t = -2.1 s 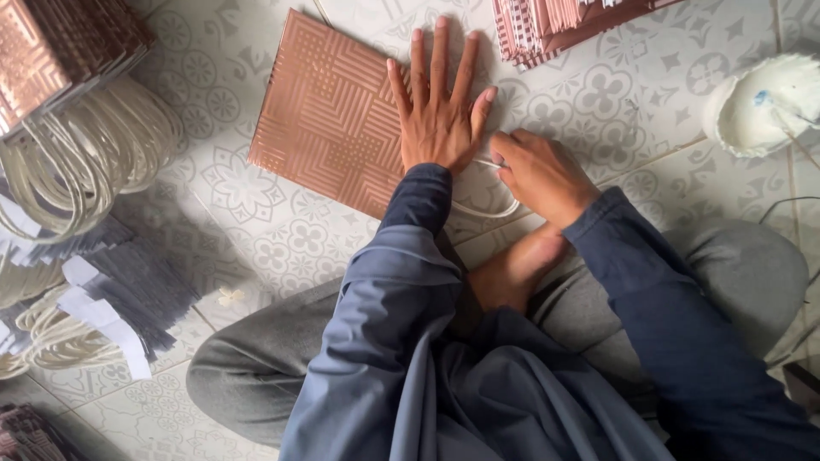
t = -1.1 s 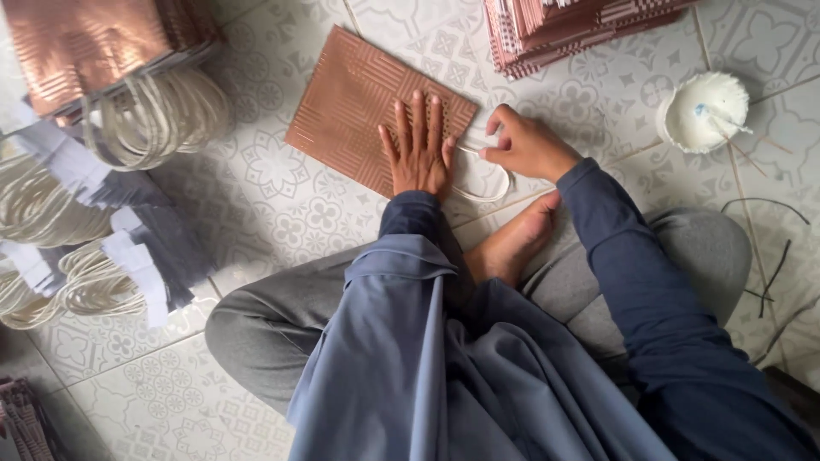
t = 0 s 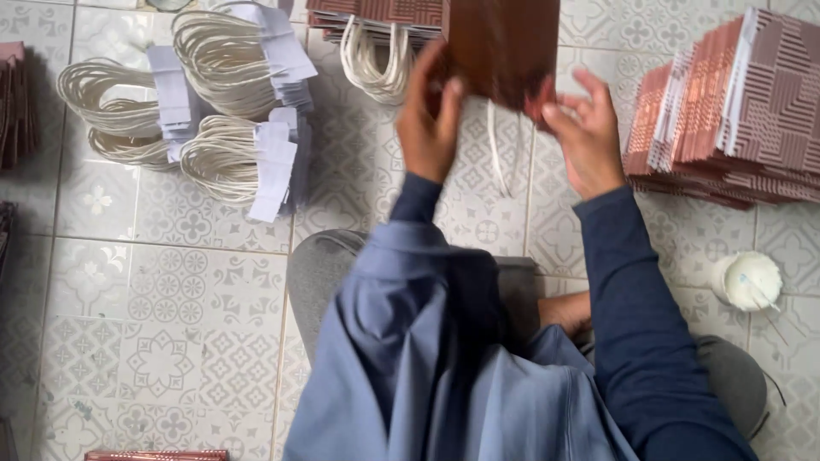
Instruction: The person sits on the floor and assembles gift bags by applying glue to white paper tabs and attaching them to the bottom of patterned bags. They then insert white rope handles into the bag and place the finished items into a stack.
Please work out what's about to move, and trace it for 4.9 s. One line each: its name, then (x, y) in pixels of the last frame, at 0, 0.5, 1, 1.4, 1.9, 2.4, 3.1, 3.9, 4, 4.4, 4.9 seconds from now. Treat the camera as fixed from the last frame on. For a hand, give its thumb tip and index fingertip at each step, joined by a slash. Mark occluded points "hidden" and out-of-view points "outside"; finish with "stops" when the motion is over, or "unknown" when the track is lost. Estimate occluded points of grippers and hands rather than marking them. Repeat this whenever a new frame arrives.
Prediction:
copper patterned gift bag with white handles: (502, 45) outside (378, 0) outside outside stops
pink patterned gift bag with barcode: (782, 92) (782, 92) (782, 92) (782, 92) (782, 92) (782, 92) (794, 121) (462, 161) (466, 161) stops
left hand: (454, 84)/(436, 46) (332, 4)/outside (361, 22)/outside (360, 20)/(362, 4) (420, 14)/outside (731, 145)/(727, 104) (718, 143)/(724, 106) (439, 196)/(409, 166) (446, 197)/(418, 167) (447, 189)/(415, 164) (201, 170)/(170, 155)
right hand: (546, 109)/(573, 76) (423, 23)/(427, 12) (417, 32)/outside (420, 30)/outside (525, 73)/(553, 22) outside outside (515, 165)/(530, 136) (511, 168)/(528, 139) (489, 168)/(504, 141) (293, 180)/(304, 149)

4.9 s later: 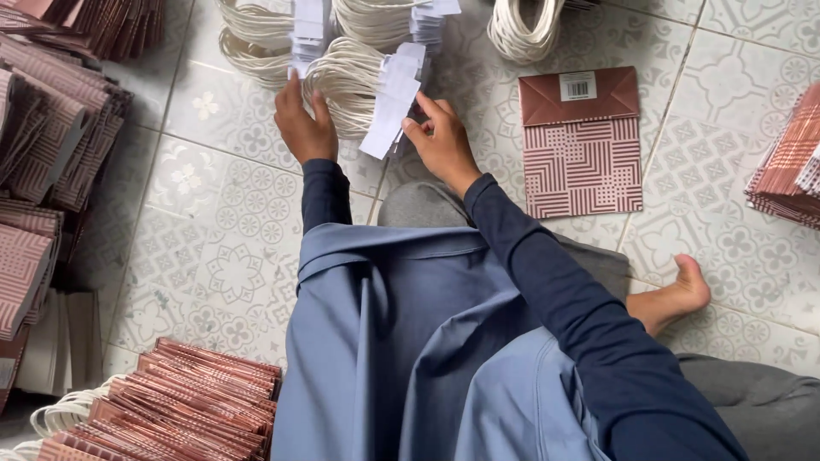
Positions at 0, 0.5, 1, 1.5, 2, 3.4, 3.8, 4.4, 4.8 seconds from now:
white rope handle with paper tab: (372, 100) (371, 96) (550, 127) (737, 241) (741, 246) (713, 243) (715, 242) (708, 241) (708, 241)
white rope handle with paper tab: hidden hidden (549, 117) (747, 237) (754, 242) hidden hidden hidden hidden
thin glue applicator stick: outside outside outside outside outside (784, 256) (757, 270) (748, 275) (763, 238)
left hand: (313, 93)/(290, 71) (299, 84)/(295, 71) (466, 128)/(463, 114) (674, 222)/(670, 214) (699, 242)/(729, 222) (687, 256)/(721, 224) (689, 255)/(720, 225) (683, 258)/(710, 227) (682, 259)/(710, 227)
right hand: (406, 120)/(420, 91) (402, 116)/(416, 78) (593, 155)/(674, 80) outside outside outside (802, 270)/(796, 267) (783, 279)/(776, 276) (802, 241)/(794, 239)

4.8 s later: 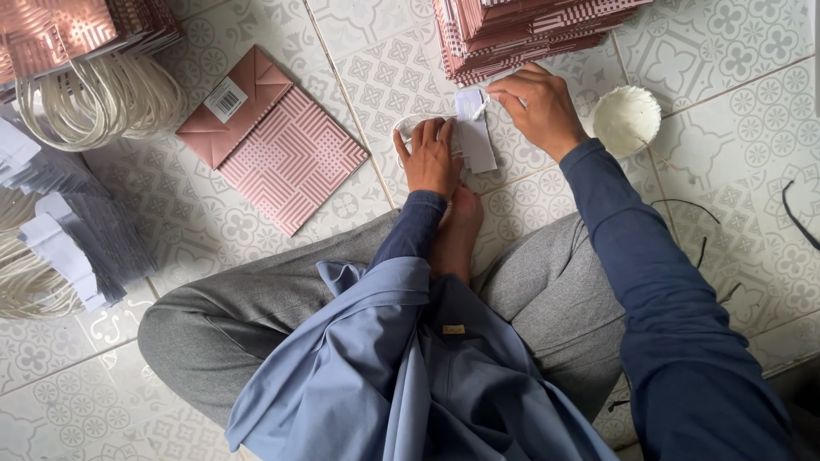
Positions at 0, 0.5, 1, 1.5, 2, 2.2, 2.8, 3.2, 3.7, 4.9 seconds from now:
white rope handle with paper tab: (459, 134) (458, 136) (457, 137) (522, 173) (524, 182) stops
thin glue applicator stick: (487, 102) (498, 152) (495, 161) (645, 122) (661, 107) (609, 91) (476, 128) (471, 92) (471, 136) (468, 105)
left hand: (456, 163)/(450, 122) (455, 162)/(449, 122) (453, 161)/(449, 119) (511, 192)/(520, 147) (440, 156)/(436, 115) (439, 157)/(434, 118) (436, 156)/(430, 115) (432, 152)/(429, 111) stops
right hand: (492, 95)/(485, 98) (503, 141)/(497, 144) (507, 164)/(494, 160) (666, 118)/(653, 112) (686, 108)/(671, 100) (646, 88)/(639, 84) (480, 113)/(474, 109) (479, 82)/(474, 84) (472, 119)/(468, 121) (473, 116)/(467, 121)

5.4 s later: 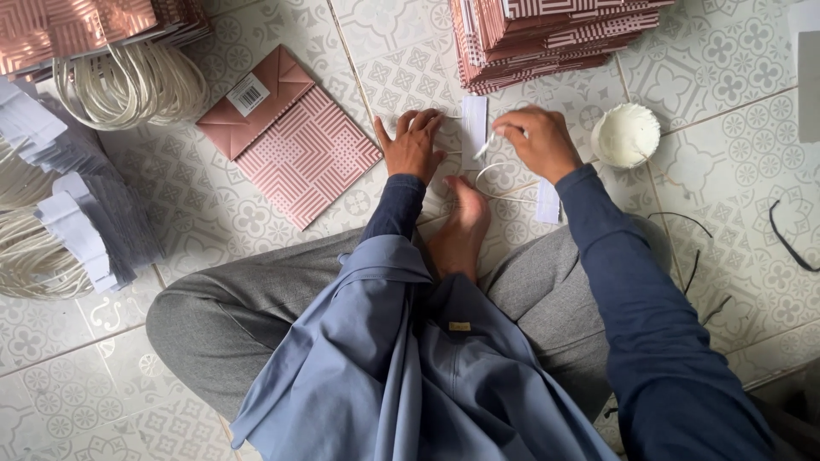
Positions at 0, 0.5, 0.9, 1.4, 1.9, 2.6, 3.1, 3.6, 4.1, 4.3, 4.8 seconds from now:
white rope handle with paper tab: (456, 133) (455, 134) (455, 135) (454, 132) (454, 132) (454, 134) (464, 147) (397, 162) (360, 202) (364, 184) (360, 181)
thin glue applicator stick: (488, 142) (517, 131) (660, 152) (650, 162) (660, 145) stops
left hand: (441, 156)/(441, 120) (441, 156)/(440, 120) (442, 156)/(442, 116) (442, 155)/(444, 116) (443, 155)/(444, 116) (444, 154)/(445, 116) (439, 176)/(428, 139) (330, 205)/(313, 150) (324, 176)/(315, 173) stops
right hand: (497, 126)/(492, 125) (536, 136)/(526, 130) (678, 166)/(697, 141) (666, 172)/(678, 172) (682, 147)/(692, 146) (724, 157)/(772, 132) (458, 165)/(457, 155) (419, 161)/(425, 154) (375, 190)/(375, 182) (381, 167)/(381, 161) (376, 166)/(370, 162)

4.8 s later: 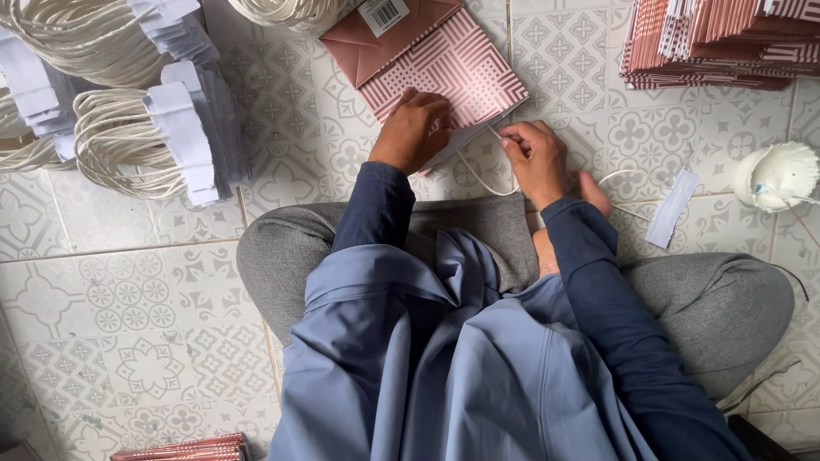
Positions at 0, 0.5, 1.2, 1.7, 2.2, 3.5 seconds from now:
left hand: (447, 133)/(443, 131) (447, 136)/(443, 134) (446, 135)/(443, 132) (451, 142)/(456, 123) (453, 144)/(459, 124) (487, 89)/(491, 61)

